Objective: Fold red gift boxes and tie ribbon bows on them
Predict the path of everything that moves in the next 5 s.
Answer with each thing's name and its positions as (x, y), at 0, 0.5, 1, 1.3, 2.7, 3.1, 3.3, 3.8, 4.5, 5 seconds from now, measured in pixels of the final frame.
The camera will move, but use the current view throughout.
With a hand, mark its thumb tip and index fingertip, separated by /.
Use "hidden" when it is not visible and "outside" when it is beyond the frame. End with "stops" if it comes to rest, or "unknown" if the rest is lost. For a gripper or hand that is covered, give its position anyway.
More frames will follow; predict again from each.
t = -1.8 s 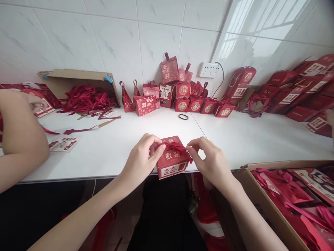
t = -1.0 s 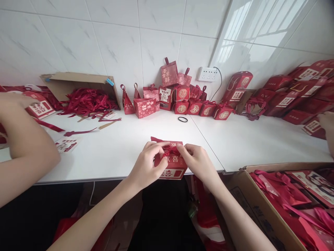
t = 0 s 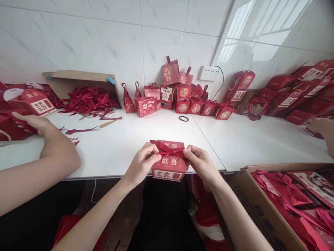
red gift box with ribbon bow: (170, 160) (170, 162) (170, 164) (172, 166) (179, 170) (178, 168) (178, 166) (176, 163) stops
left hand: (160, 153)/(153, 161) (162, 149)/(152, 160) (159, 151)/(150, 162) (162, 151)/(155, 157) (181, 160)/(180, 158) unknown
right hand: (183, 147)/(188, 159) (181, 152)/(188, 162) (188, 156)/(195, 165) (169, 140)/(176, 149) unknown

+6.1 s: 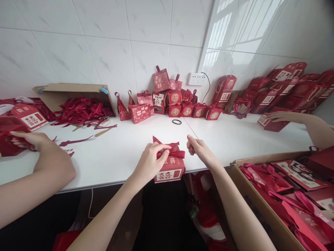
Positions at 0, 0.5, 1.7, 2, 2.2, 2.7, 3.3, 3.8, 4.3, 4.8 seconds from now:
red gift box with ribbon bow: (170, 164) (169, 162) (163, 155) (157, 152) (158, 152) (159, 152) (158, 155) (164, 157) (190, 171) (221, 190)
left hand: (168, 150)/(172, 149) (160, 146)/(151, 159) (148, 151)/(139, 143) (137, 149)/(135, 145) (150, 145)/(145, 139) (141, 140)/(143, 143) (146, 152)/(145, 154) (135, 162)/(133, 168) (173, 175)/(175, 175) (186, 173)/(190, 173)
right hand: (185, 134)/(188, 149) (177, 148)/(185, 158) (187, 155)/(178, 153) (186, 154)/(181, 165) (169, 155)/(176, 133) (162, 169)/(175, 135) (159, 163)/(162, 139) (169, 174)/(176, 140) (192, 192)/(211, 157) (226, 214)/(266, 178)

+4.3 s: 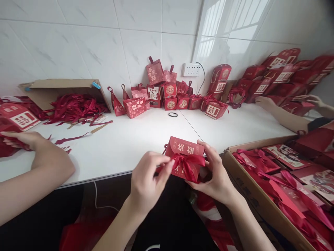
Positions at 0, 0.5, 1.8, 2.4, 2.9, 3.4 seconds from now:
red gift box with ribbon bow: (185, 159) (213, 173) outside outside outside hidden
left hand: (169, 162)/(171, 163) (181, 159)/(184, 159) (183, 149)/(194, 143) stops
right hand: (188, 178)/(204, 144) (217, 194)/(252, 159) unknown

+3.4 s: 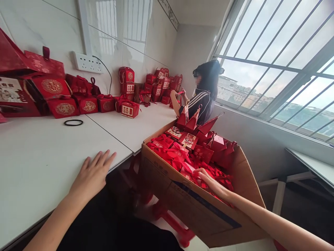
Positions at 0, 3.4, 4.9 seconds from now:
red gift box with ribbon bow: (129, 109) (17, 162) (23, 150)
left hand: (95, 172)/(113, 155) outside (0, 151)/outside

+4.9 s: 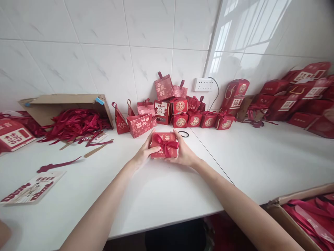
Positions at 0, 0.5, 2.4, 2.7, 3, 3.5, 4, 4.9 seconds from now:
left hand: (162, 146)/(154, 127) (166, 152)/(155, 128) unknown
right hand: (166, 160)/(173, 128) (168, 159)/(173, 127) (152, 161)/(155, 169) (155, 162)/(158, 168) (154, 158)/(156, 165) (156, 171)/(161, 175) (159, 175)/(163, 178) (173, 139)/(180, 145)

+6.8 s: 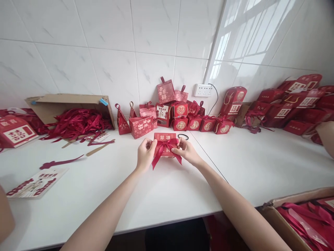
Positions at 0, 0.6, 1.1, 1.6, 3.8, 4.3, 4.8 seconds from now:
red gift box with ribbon bow: (165, 145) (166, 143) (166, 141) (170, 138) hidden hidden outside
left hand: (156, 139)/(151, 147) (155, 139)/(151, 147) (168, 148)/(164, 151) (171, 151)/(168, 155) unknown
right hand: (170, 148)/(178, 147) (169, 157)/(172, 131) (167, 155)/(177, 129) (168, 154)/(184, 128) unknown

